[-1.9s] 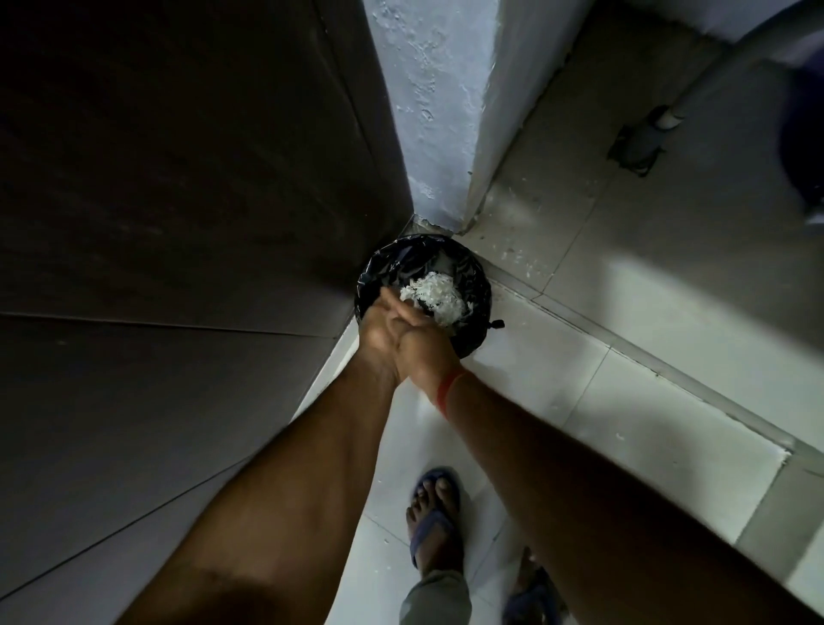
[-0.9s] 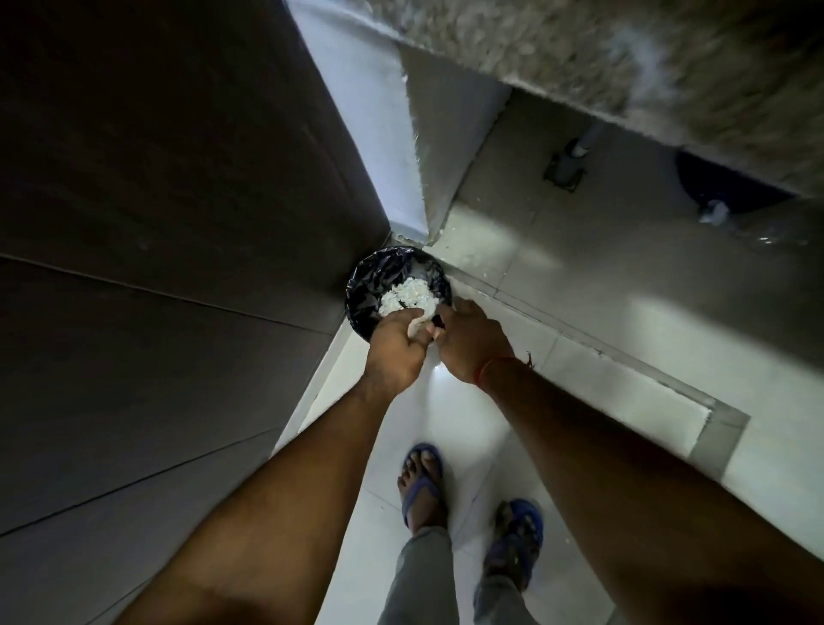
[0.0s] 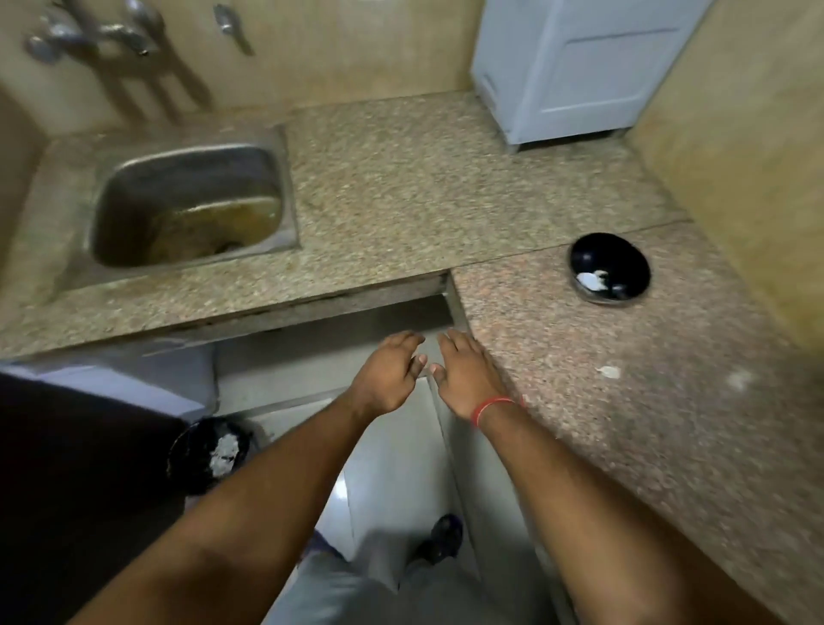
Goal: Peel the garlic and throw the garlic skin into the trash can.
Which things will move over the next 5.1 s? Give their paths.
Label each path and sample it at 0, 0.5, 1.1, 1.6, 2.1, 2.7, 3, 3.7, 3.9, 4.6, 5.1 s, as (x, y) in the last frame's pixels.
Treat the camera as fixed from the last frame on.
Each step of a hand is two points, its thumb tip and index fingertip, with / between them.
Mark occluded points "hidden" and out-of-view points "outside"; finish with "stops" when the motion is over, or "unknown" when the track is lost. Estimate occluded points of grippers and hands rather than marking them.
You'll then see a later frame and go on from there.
small white unpeeled garlic cluster: (609, 372) (609, 372) (609, 372) (609, 372) (609, 372) (609, 372) (605, 382) (595, 392) (598, 392) (602, 393) (604, 391)
small peeled garlic clove: hidden hidden (561, 356) (613, 266) (615, 280) (621, 291) hidden hidden hidden hidden hidden
left hand: (426, 354)/(421, 338) (553, 365)/(541, 361) (534, 352)/(537, 333) (542, 322)/(557, 303) (551, 330)/(567, 310) (571, 360)/(584, 343) (596, 366)/(599, 367) (586, 393)/(592, 382) (589, 393)/(595, 388) (601, 402)/(607, 396) (597, 401)/(603, 396)
right hand: (435, 361)/(441, 329) (581, 386)/(573, 368) (560, 363)/(558, 363) (608, 272)/(605, 274) (612, 294)/(611, 289) (632, 366)/(624, 347) (616, 392)/(609, 379) (599, 401)/(606, 393) (600, 401)/(607, 388) (607, 398)/(606, 395) (608, 399)/(607, 394)

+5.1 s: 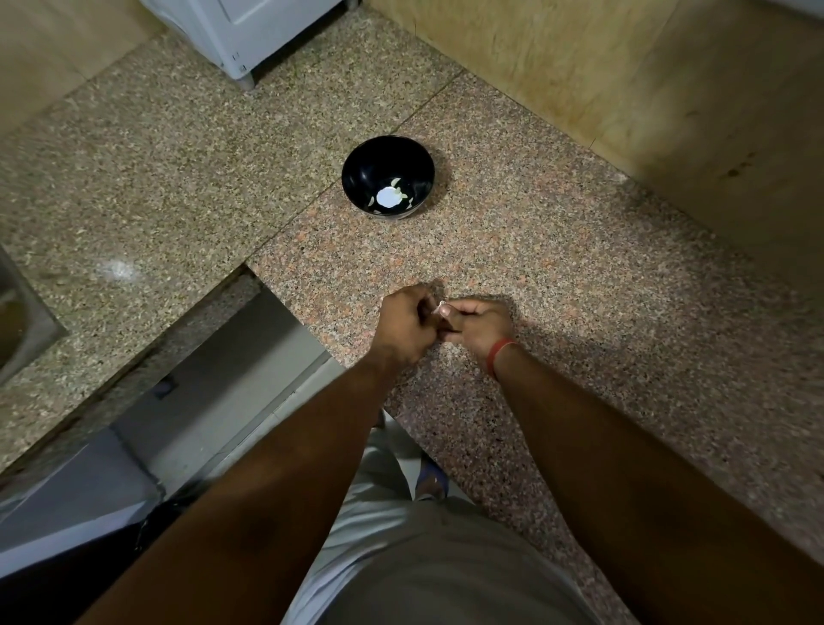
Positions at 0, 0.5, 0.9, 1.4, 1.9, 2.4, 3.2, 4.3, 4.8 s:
small white unpeeled garlic cluster: (439, 308) (438, 309) (437, 309) (418, 294) (431, 305) stops
small garlic clove: hidden hidden hidden (433, 306) (435, 341) (438, 373) stops
left hand: (432, 324)/(433, 319) (436, 321)/(435, 317) (434, 325)/(433, 316) (420, 305)/(419, 300) (426, 348)/(430, 350) (436, 375)/(426, 394) (438, 377)/(423, 392) stops
right hand: (443, 314)/(443, 308) (445, 319)/(443, 308) (443, 317)/(443, 308) (434, 309)/(436, 308) (447, 345)/(436, 328) (456, 374)/(445, 380) (454, 372)/(445, 377) (445, 375)/(444, 372) (445, 377)/(447, 371)

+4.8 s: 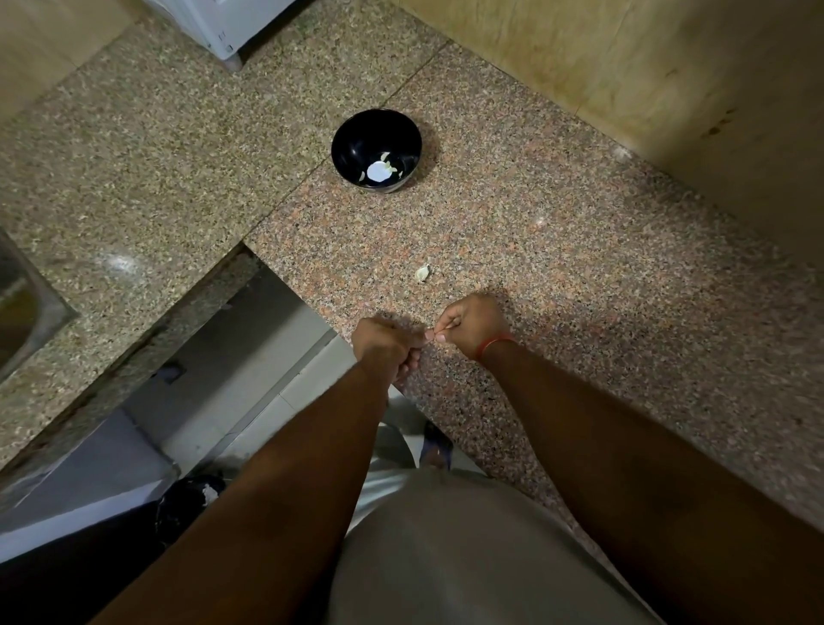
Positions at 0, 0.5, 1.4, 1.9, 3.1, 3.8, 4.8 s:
small garlic clove: (430, 334) (429, 334) (441, 307) (438, 308) (444, 309) stops
left hand: (432, 338)/(419, 350) (433, 337)/(415, 348) (431, 313)/(437, 320) (434, 310)/(436, 320) (420, 328)/(433, 337) (444, 323)/(447, 328) (439, 325)/(440, 331)
right hand: (438, 342)/(440, 336) (440, 340)/(439, 336) (448, 315)/(444, 305) (445, 315)/(443, 306) (446, 322)/(447, 305) (456, 314)/(453, 308) (449, 315)/(450, 305)

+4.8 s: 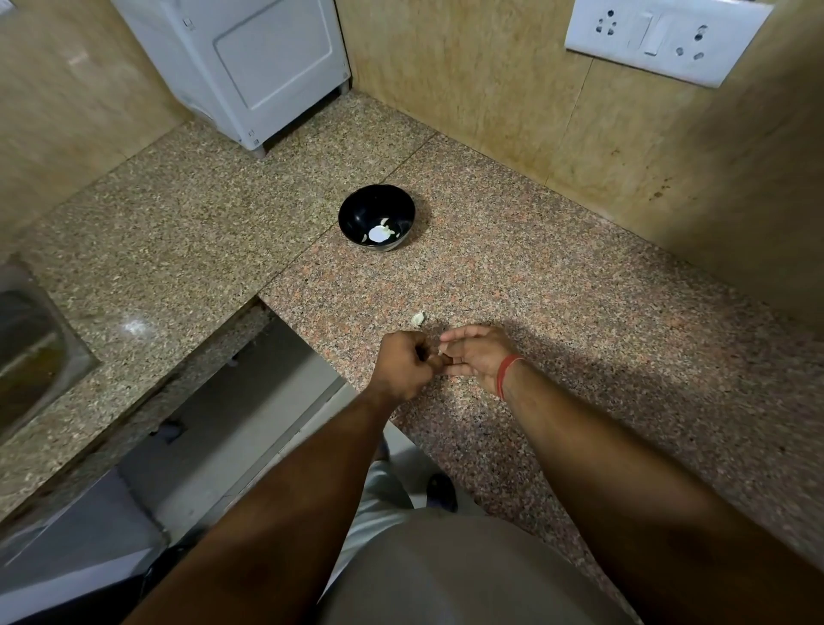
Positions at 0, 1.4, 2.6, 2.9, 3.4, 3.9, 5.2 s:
left hand: (433, 361)/(434, 366) (433, 361)/(434, 365) (433, 352)/(434, 353) (433, 355)/(434, 358) (420, 370)/(431, 363) (442, 356)/(444, 353) (427, 355)/(427, 347)

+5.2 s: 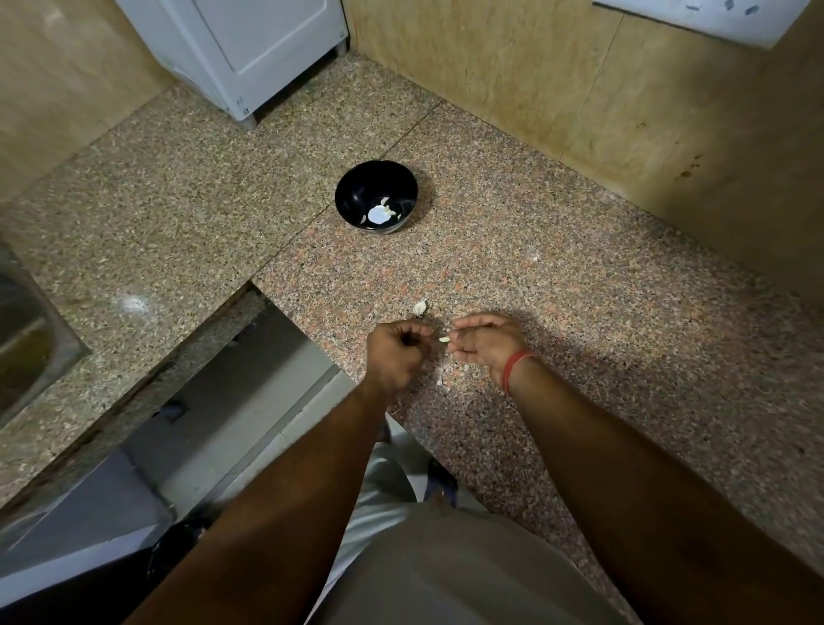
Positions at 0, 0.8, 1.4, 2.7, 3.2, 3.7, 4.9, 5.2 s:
small garlic clove: (444, 339) (396, 225) (416, 269) (416, 269) hidden hidden hidden hidden
papery garlic skin scraps: (440, 380) (440, 380) (440, 380) hidden (361, 423) (222, 530) hidden hidden
left hand: (429, 348)/(429, 340) (387, 310)/(384, 282) (392, 312)/(389, 285) (389, 415)/(396, 409) (277, 508)/(272, 499) outside (166, 587)/(174, 576) (156, 598)/(166, 582)
right hand: (452, 339)/(456, 328) (402, 229)/(401, 213) (426, 272)/(424, 260) (447, 418)/(436, 415) (304, 491)/(304, 480) outside (174, 595)/(158, 598) (188, 586)/(181, 582)

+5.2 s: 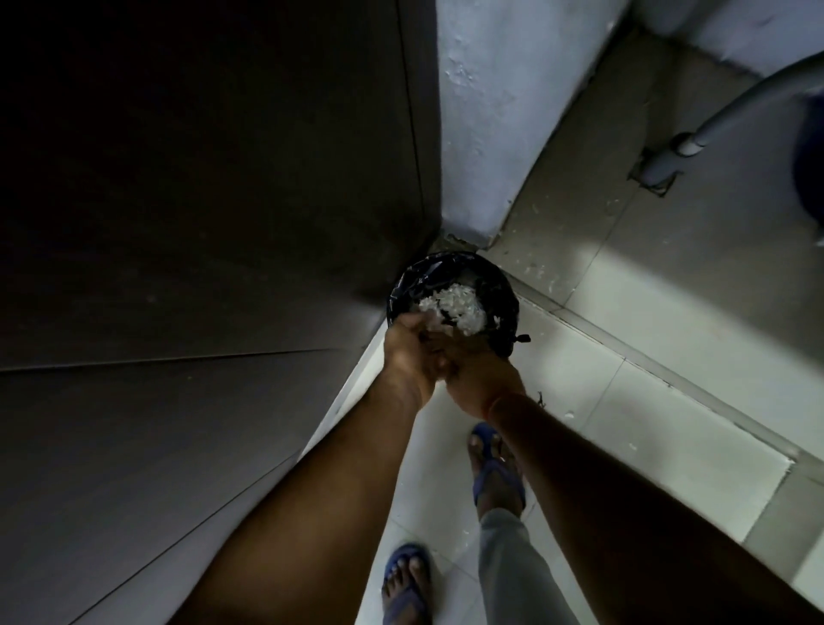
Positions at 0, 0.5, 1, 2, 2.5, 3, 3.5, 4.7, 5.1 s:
left hand: (426, 323)/(444, 322) (530, 459)/(559, 445) unknown
right hand: (444, 362)/(437, 334) (608, 477)/(600, 401) unknown

